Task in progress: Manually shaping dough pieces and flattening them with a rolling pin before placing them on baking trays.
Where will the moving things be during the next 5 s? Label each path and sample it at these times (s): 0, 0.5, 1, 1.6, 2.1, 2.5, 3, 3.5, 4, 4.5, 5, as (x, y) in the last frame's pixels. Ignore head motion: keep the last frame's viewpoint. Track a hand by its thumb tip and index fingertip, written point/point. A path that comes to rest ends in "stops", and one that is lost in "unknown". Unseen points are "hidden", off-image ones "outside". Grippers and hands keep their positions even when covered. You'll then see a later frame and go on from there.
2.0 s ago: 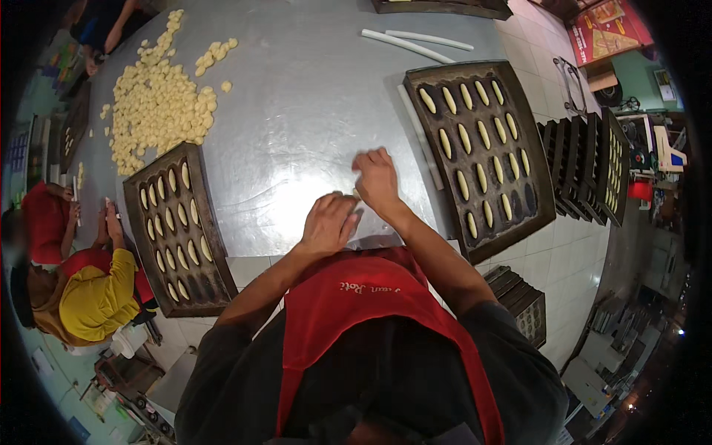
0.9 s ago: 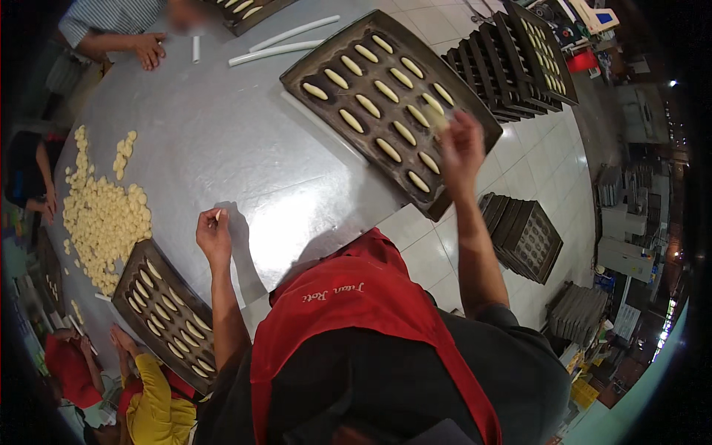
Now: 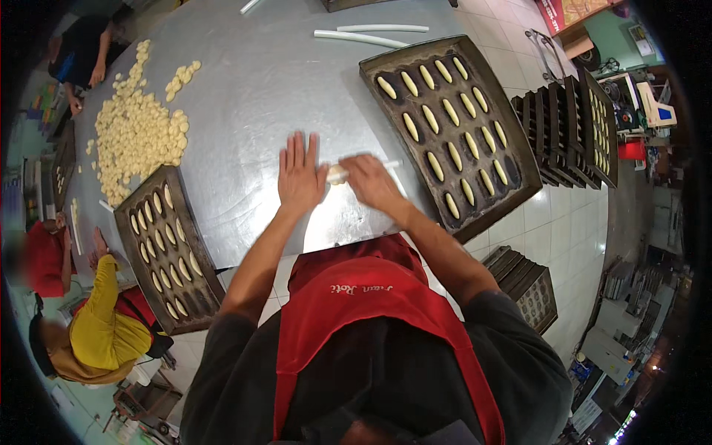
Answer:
white rolling pin: (352, 170) (374, 154) (379, 143) stops
dark baking tray: (451, 131) (451, 131) (451, 131) (451, 131) (451, 131) (442, 131) (470, 146) (556, 188) (602, 135) (593, 120) (607, 126)
dark baking tray: (536, 300) (536, 300) (536, 300) (536, 300) (536, 300) (536, 300) (536, 300) (536, 300) (536, 300) (536, 300) (522, 301)
dough piece: (501, 172) (501, 172) (501, 172) (501, 172) (501, 172) (501, 172) (520, 185) (588, 188) (610, 128) (598, 108) (597, 110)
dough piece: (336, 175) (337, 178) (335, 187) (332, 199) (489, 139) (508, 165) (530, 175) (594, 173) (611, 120) (600, 103) (600, 107)
left hand: (323, 162)/(312, 131) (343, 209)/(340, 181) (329, 214)/(328, 196) (184, 118)/(178, 113) (269, 148)/(259, 134) (306, 158)/(297, 140) (338, 84)/(373, 94) (480, 154)/(484, 148) (575, 110)/(575, 107) (553, 85)/(551, 85) (507, 171)/(495, 165)
right hand: (349, 174)/(344, 160) (367, 170)/(366, 153) (330, 177)/(326, 157) (329, 199)/(332, 175) (485, 151)/(493, 142) (506, 189)/(524, 180) (487, 271)/(489, 255) (580, 287)/(575, 265) (558, 279)/(553, 268) (534, 288)/(529, 285) (504, 275)/(502, 277)

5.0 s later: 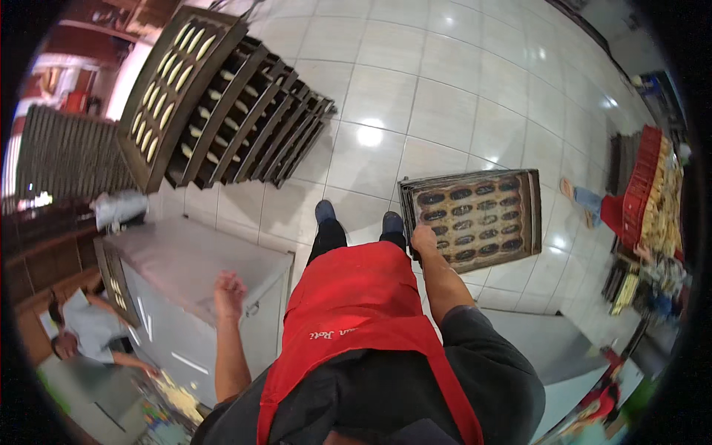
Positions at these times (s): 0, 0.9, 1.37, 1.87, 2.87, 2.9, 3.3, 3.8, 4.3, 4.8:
white rolling pin: (189, 363) (189, 363) (189, 363) (189, 363) (196, 384) (194, 383) (195, 377) (172, 367) stops
dark baking tray: (473, 220) (421, 227) (187, 377) (189, 321) (182, 342) stops
dough piece: (194, 386) (194, 386) (194, 386) (194, 386) (202, 382) (202, 381) (204, 379) (211, 382) (205, 381) (198, 380)
left hand: (222, 273)/(224, 268) (321, 351)/(317, 344) (302, 395)/(297, 389) (230, 388)/(227, 385) (206, 378)/(193, 375) (201, 375)/(189, 373) (225, 385)/(213, 379) (227, 389)/(217, 383) (197, 386)/(194, 385) (199, 385)/(199, 386)
right hand: (411, 234)/(418, 232) (519, 304)/(530, 290) (182, 392)/(195, 385) (221, 336)/(225, 333) (205, 371)/(199, 370) (203, 371)/(197, 370) (212, 363)/(204, 360) (219, 374)/(216, 373) (214, 382)/(200, 375) (203, 375)/(197, 372)

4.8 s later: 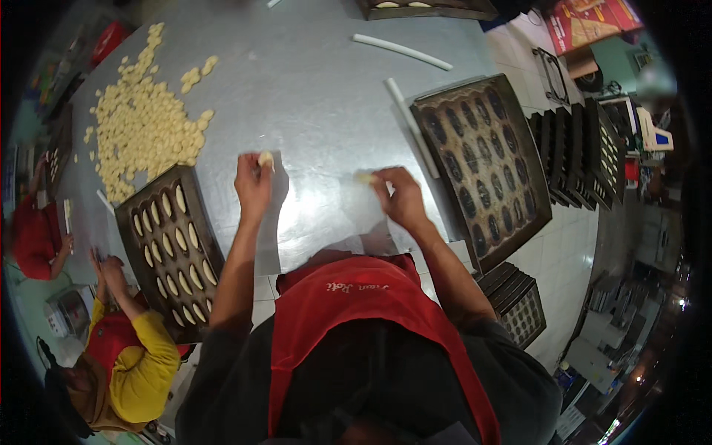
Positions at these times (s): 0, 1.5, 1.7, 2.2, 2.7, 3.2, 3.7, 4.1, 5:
white rolling pin: (413, 126) (402, 145) (407, 130) (407, 130) (407, 130) (407, 130) (381, 185) (373, 203) (406, 138)
dough piece: (365, 178) (439, 125) stops
dough piece: (265, 160) (356, 187) (362, 202) (360, 204) (358, 207) (457, 120) stops
dough piece: hidden hidden hidden hidden (247, 123) (325, 189) (358, 183) (356, 188) (356, 197)
left hand: (266, 160)/(261, 159) (361, 206)/(353, 180) (359, 213)/(353, 190) (269, 189)/(264, 177) (254, 127)/(247, 116) (328, 191)/(323, 183) (354, 192)/(345, 163) (353, 215)/(345, 184) (281, 185)/(277, 172)
right hand: (379, 184)/(380, 173) (380, 172)/(375, 153) (374, 202)/(359, 184) (338, 222)/(340, 186) (368, 209)/(366, 196) (452, 135)/(459, 126) (378, 187)/(375, 171) (371, 209)/(372, 188) (338, 216)/(340, 179)

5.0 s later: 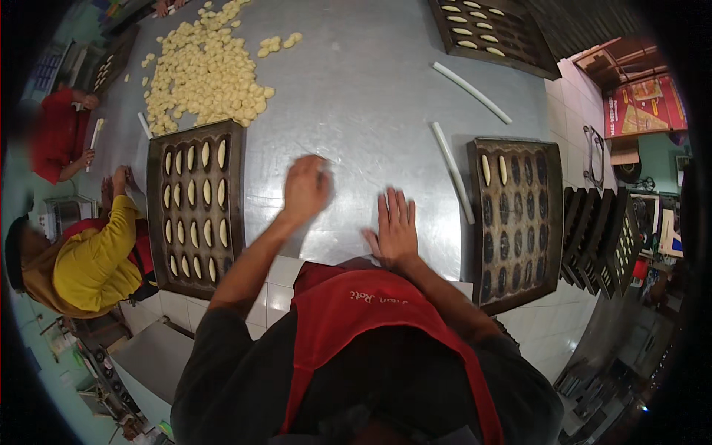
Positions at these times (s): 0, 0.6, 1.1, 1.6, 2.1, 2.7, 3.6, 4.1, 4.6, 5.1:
white rolling pin: (454, 171) (454, 171) (454, 171) (422, 212) (419, 204) (457, 161) (457, 161) (457, 161) (416, 207) (428, 185)
dough piece: (392, 210) (391, 216) (516, 168) stops
dough piece: hidden (297, 126) (358, 198) (393, 202) (390, 200) (400, 198) (415, 195) (531, 163) (533, 170) (533, 170)
dough piece: hidden hidden hidden hidden hidden hidden (271, 151) (345, 203) (397, 206) (392, 206)
left hand: (325, 175)/(325, 162) (300, 125)/(296, 117) (359, 197)/(354, 191) (385, 205)/(385, 176) (384, 236)/(388, 209) (372, 227)/(378, 210) (275, 151)/(269, 144) (353, 200)/(349, 193) (387, 203)/(388, 172) (388, 243)/(394, 217)
right hand: (367, 222)/(382, 189) (398, 225)/(399, 211) (515, 181)/(526, 167) (408, 211)/(406, 199) (411, 208)/(415, 195) (381, 187)/(384, 166) (427, 201)/(429, 192) (514, 176)/(517, 165) (407, 213)/(405, 200) (421, 208)/(423, 193)

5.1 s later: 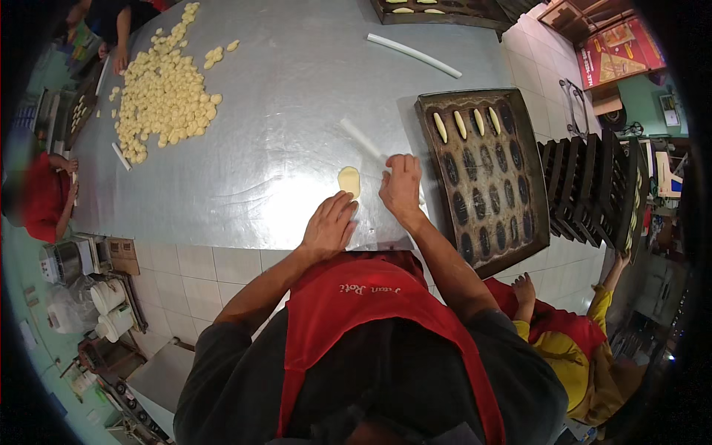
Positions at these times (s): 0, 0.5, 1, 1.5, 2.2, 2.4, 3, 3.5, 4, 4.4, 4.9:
white rolling pin: (378, 154) (401, 117) (401, 117) (401, 117) (405, 118) (385, 176) (383, 154) (379, 115) stops
dough piece: (349, 182) (345, 191) (376, 167) (409, 142) (508, 118) stops
dough piece: hidden hidden hidden (271, 153) (356, 177) (355, 184) (353, 182) (349, 194) (369, 178) (386, 164) (452, 167)
dough piece: hidden hidden hidden hidden hidden hidden hidden hidden hidden (281, 144) (352, 174)
left hand: (352, 220)/(353, 193) (347, 211)/(344, 194) (210, 118)/(201, 116) (273, 150)/(268, 148) (358, 191)/(355, 174) (352, 199)/(348, 168) (354, 215)/(353, 189) (345, 205)/(344, 192) (220, 109)/(216, 97) (287, 143)/(282, 138) (350, 179)/(348, 163)
right hand: (381, 180)/(381, 164) (349, 179)/(343, 158) (328, 167)/(338, 144) (421, 148)/(421, 143) (389, 136)/(396, 121) (378, 183)/(376, 165) (380, 180)/(382, 163) (347, 178)/(345, 161) (329, 171)/(335, 144) (399, 178)/(406, 168) (395, 139)/(405, 127)

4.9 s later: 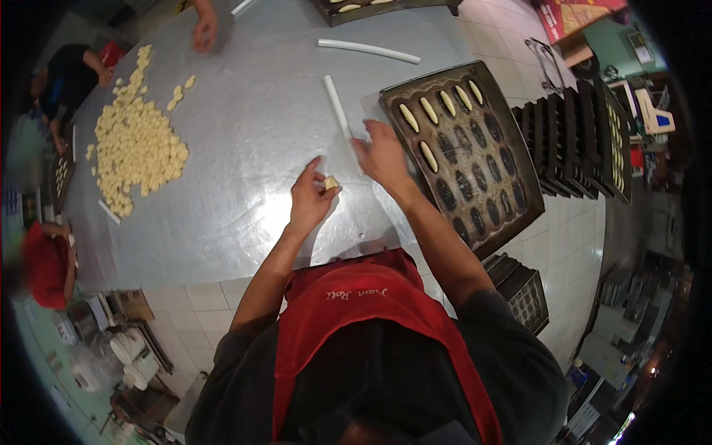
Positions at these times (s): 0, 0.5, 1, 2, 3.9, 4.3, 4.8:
white rolling pin: (343, 120) (317, 179) (362, 146) (377, 121) (354, 152) (357, 112) (357, 112)
dough piece: (330, 184) (324, 186) (331, 188) hidden (448, 147) stops
dough piece: hidden hidden hidden hidden (329, 189) (320, 200) (388, 157)
left hand: (329, 189)/(323, 174) (306, 169)/(288, 141) (334, 204)/(321, 177) (182, 159)/(173, 157) (330, 203)/(323, 178) (317, 211)/(311, 195) (180, 172)/(171, 171)
right hand: (364, 140)/(371, 125) (334, 178)/(327, 159) (350, 177)/(343, 157) (311, 200)/(310, 180) (352, 181)/(345, 162) (317, 183)/(312, 166) (309, 195)/(310, 172)

